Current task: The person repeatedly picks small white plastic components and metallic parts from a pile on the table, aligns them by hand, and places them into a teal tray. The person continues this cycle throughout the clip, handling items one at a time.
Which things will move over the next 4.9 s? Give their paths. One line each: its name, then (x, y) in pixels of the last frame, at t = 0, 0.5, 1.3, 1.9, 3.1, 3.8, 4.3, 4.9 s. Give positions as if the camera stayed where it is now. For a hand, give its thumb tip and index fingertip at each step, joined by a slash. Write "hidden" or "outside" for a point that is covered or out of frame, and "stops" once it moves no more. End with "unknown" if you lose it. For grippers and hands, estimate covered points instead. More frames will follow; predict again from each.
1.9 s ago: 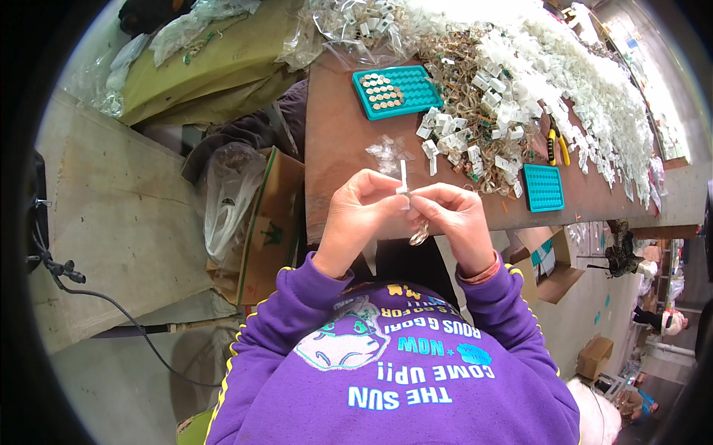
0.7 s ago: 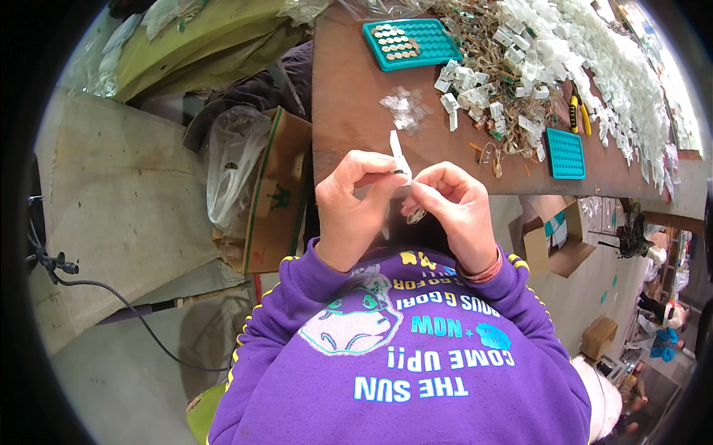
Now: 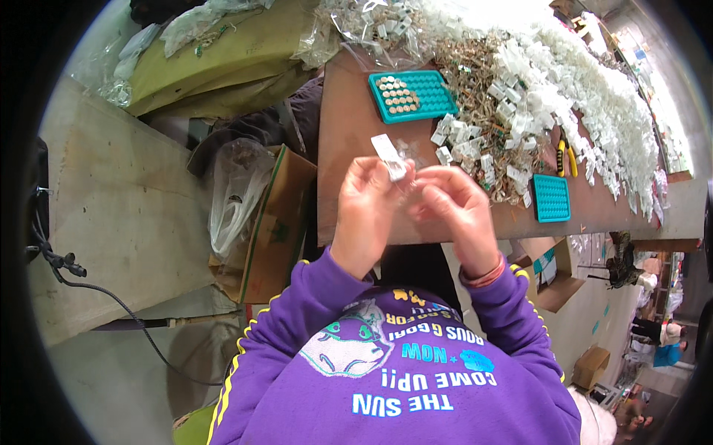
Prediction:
white hinged plastic battery case: (390, 158) (382, 116) (391, 112) (403, 115) (402, 115) (397, 117) (406, 130) (412, 132)
coiled copper light wire with circuit board: (413, 207) hidden hidden hidden hidden hidden hidden (410, 169)
small stack of button batteries: hidden hidden (412, 92) (402, 118) (404, 118) (397, 126) (407, 133) (412, 137)
left hand: (379, 163)/(386, 161) (373, 123)/(376, 119) (378, 119)/(385, 115) (392, 123)/(395, 119) (390, 121)/(394, 116) (383, 126)/(389, 119) (388, 124)/(402, 116) (393, 127)/(407, 121)
right hand: (426, 188)/(420, 177) (419, 100)/(424, 97) (416, 94)/(414, 89) (414, 127)/(407, 117) (417, 118)/(416, 111) (408, 135)/(403, 117) (407, 122)/(407, 110) (417, 122)/(418, 112)

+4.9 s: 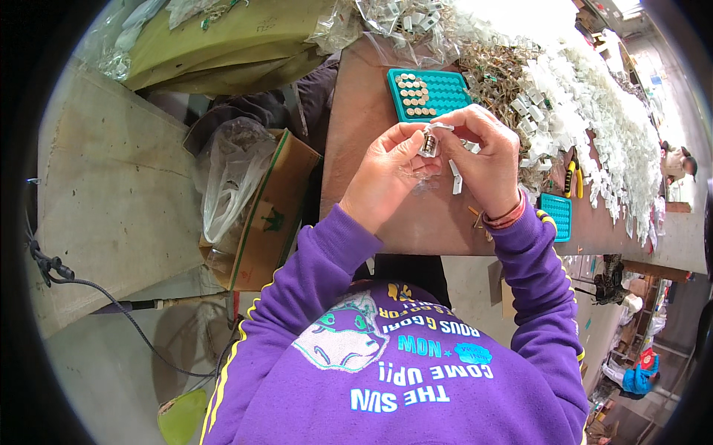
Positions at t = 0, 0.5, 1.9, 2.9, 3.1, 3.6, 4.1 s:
white hinged plastic battery case: (430, 140) (433, 142) (412, 127) (422, 133) (433, 142) (436, 147) (438, 153)
coiled copper light wire with circuit board: (423, 178) (417, 176) (397, 155) (412, 164) (415, 166) (417, 168) (423, 171)
left hand: (411, 132)/(426, 126) (413, 135)/(428, 132) (397, 122)/(403, 116) (410, 129)/(413, 120) (419, 133)/(426, 129) (423, 134)/(436, 134) (432, 141)/(439, 138)
right hand: (437, 131)/(440, 121) (439, 128)/(440, 123) (451, 183)/(450, 169) (446, 178)/(446, 174) (460, 155)/(456, 149) (453, 147)/(445, 129) (448, 152)/(443, 137)

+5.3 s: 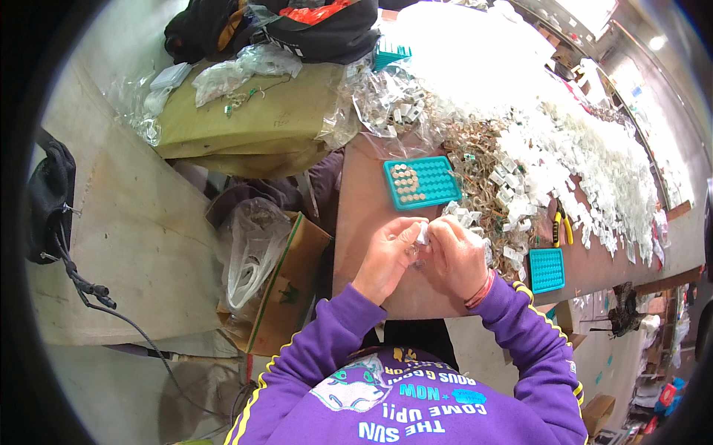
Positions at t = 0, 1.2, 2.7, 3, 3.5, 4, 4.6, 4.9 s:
white hinged plastic battery case: hidden hidden (407, 204) (407, 201) (411, 208) (417, 201) (432, 207) (430, 207)
coiled copper light wire with circuit board: hidden hidden (488, 193) (458, 198) (468, 196) (482, 191) (460, 251) (429, 260)
left hand: (412, 226)/(425, 223) (447, 205)/(447, 196) (405, 207)/(415, 188) (406, 207)/(419, 192) (403, 204)/(417, 194) (407, 204)/(416, 189) (427, 216)/(425, 207) (429, 219)/(424, 210)
right hand: (430, 243)/(430, 231) (445, 225)/(450, 215) (485, 195)/(485, 187) (481, 194)/(483, 186) (477, 198)/(478, 191) (487, 190)/(485, 176) (446, 216)/(444, 217) (439, 222)/(437, 223)

